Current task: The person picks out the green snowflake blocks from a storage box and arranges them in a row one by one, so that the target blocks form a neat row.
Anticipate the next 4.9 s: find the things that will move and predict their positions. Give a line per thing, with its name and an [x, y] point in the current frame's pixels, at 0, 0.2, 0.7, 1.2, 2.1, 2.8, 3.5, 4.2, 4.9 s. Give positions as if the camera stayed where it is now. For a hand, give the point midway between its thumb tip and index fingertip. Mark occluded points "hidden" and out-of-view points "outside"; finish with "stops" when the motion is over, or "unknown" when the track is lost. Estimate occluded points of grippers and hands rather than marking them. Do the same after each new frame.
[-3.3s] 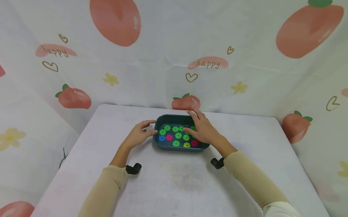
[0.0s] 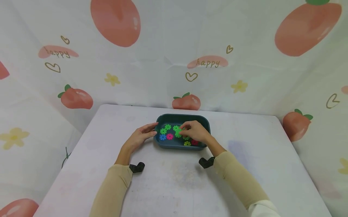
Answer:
green snowflake block: [178, 131] [181, 127] [189, 119] [206, 112] [218, 122] [218, 124] stops
right hand: [178, 132] [180, 127] [189, 118] [206, 112] [219, 121] [219, 123] [219, 120] [212, 113] unknown

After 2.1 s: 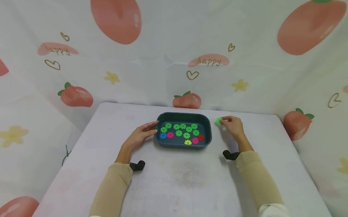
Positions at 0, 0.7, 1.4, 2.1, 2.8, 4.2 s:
right hand: [219, 120] [220, 122] [220, 119] [213, 112] unknown

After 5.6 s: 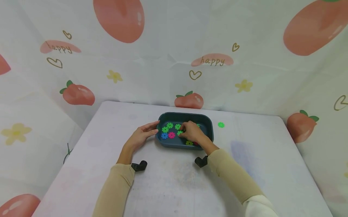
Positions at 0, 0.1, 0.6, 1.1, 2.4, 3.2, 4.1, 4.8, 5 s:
green snowflake block: [180, 133] [180, 133] [179, 135] [181, 129] [199, 116] [213, 116] [226, 120] [227, 125] [228, 125]
right hand: [178, 134] [178, 134] [176, 134] [180, 128] [198, 114] [214, 114] [227, 119] [230, 123] [230, 124]

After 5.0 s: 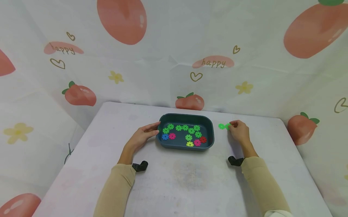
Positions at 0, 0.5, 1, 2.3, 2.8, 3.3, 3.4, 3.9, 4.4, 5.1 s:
right hand: [230, 125] [229, 126] [229, 120] [210, 118] unknown

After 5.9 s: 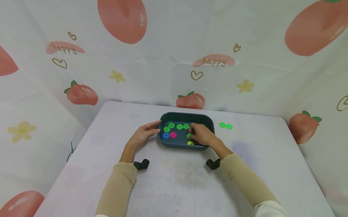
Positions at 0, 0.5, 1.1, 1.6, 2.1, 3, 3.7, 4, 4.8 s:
green snowflake block: [189, 136] [189, 130] [192, 124] [201, 121] [209, 118] [226, 120] [234, 126] stops
right hand: [188, 137] [186, 130] [190, 123] [200, 118] [209, 116] [227, 117] [237, 124] [238, 125] [238, 126]

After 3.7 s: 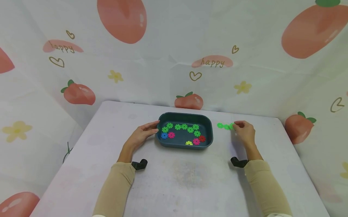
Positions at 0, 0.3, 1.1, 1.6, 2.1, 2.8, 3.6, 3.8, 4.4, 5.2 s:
right hand: [234, 124] [236, 125] [236, 127] [234, 119] [226, 115] [212, 118] [196, 123] [192, 125] [188, 129] [192, 132]

